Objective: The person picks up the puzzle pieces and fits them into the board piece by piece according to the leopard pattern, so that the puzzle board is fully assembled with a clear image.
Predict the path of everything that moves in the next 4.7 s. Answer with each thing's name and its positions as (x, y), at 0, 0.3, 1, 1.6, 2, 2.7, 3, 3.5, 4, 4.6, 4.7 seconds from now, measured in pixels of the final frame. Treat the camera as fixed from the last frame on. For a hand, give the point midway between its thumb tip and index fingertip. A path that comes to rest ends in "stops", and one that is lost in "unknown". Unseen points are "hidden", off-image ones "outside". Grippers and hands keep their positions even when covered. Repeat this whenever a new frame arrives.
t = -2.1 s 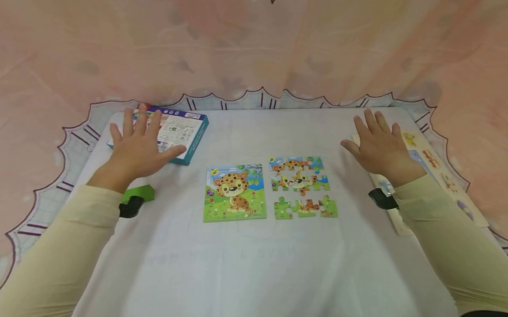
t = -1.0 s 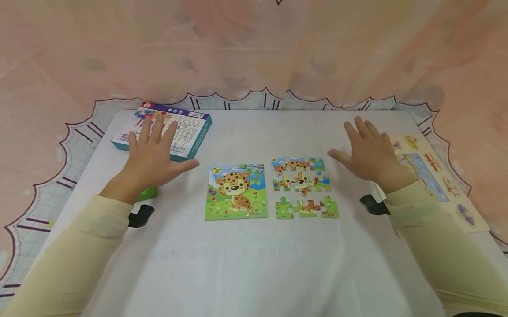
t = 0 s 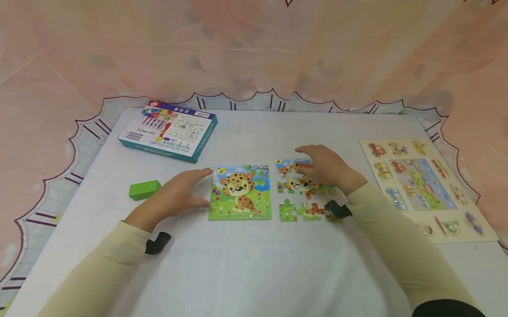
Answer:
jigsaw corner piece with blue sky and yellow logo: (283, 167) (283, 167) (282, 168) (282, 166) (281, 165) (261, 169) (253, 172) (240, 175) (230, 175) (224, 174) (224, 174)
left hand: (206, 188) (208, 196) (209, 200) stops
right hand: (291, 161) (283, 161) (281, 164) (278, 164) (277, 162) (258, 167) (250, 171) (239, 175) (229, 175) (223, 174) (223, 174)

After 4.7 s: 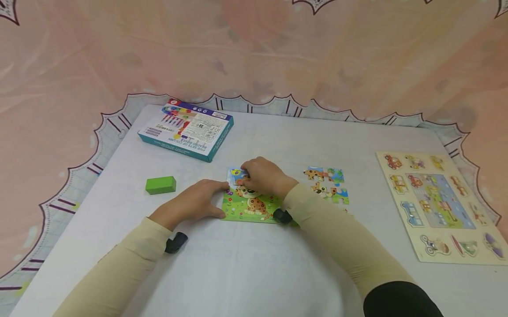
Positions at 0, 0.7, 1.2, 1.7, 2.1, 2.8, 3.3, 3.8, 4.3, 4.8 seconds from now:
right hand: (236, 175) (233, 176) (234, 176) (233, 175) (251, 169) (284, 170) (305, 173) (312, 172) stops

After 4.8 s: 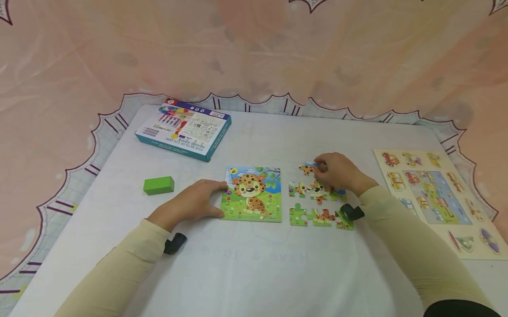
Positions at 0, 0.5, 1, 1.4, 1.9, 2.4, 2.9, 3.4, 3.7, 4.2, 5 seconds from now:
jigsaw piece with spotted leopard forehead: (310, 169) (304, 167) (292, 169) (278, 171) (266, 174) (258, 174) (254, 175) stops
right hand: (309, 168) (304, 165) (291, 167) (278, 170) (266, 172) (258, 173) (253, 174) (251, 175) (250, 175) (249, 176) (275, 165)

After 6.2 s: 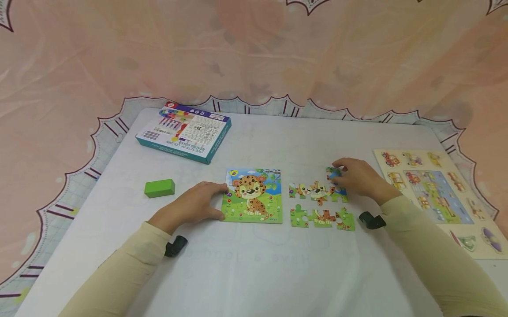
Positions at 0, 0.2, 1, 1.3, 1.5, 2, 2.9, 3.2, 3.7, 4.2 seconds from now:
jigsaw corner piece with sky and green leaves: (333, 173) (334, 174) (333, 174) (334, 173) (334, 172) (333, 170) (311, 168) (301, 169) (287, 172) (279, 176)
right hand: (326, 173) (329, 174) (329, 175) (328, 174) (329, 173) (328, 172) (307, 170) (297, 171) (282, 174) (273, 177)

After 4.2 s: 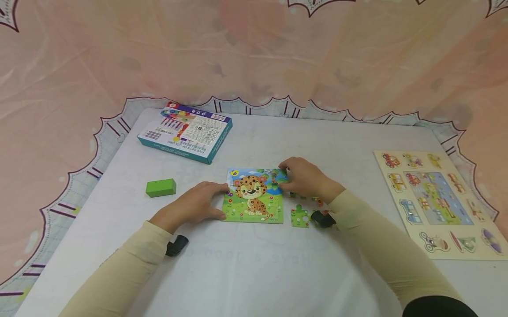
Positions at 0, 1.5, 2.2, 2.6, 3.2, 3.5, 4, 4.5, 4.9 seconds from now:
right hand: (274, 177) (263, 180) (263, 181) (276, 175) (295, 184) stops

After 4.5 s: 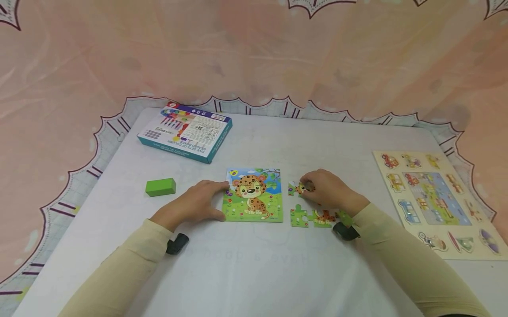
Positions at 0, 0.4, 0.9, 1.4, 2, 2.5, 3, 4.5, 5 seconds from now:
jigsaw piece with purple flower and leopard cheek: (298, 188) (295, 186) (284, 188) (268, 192) (250, 195) (242, 193) (237, 190) stops
right hand: (296, 188) (295, 185) (283, 188) (266, 193) (251, 197) (242, 195) (243, 197) (236, 191) (236, 192)

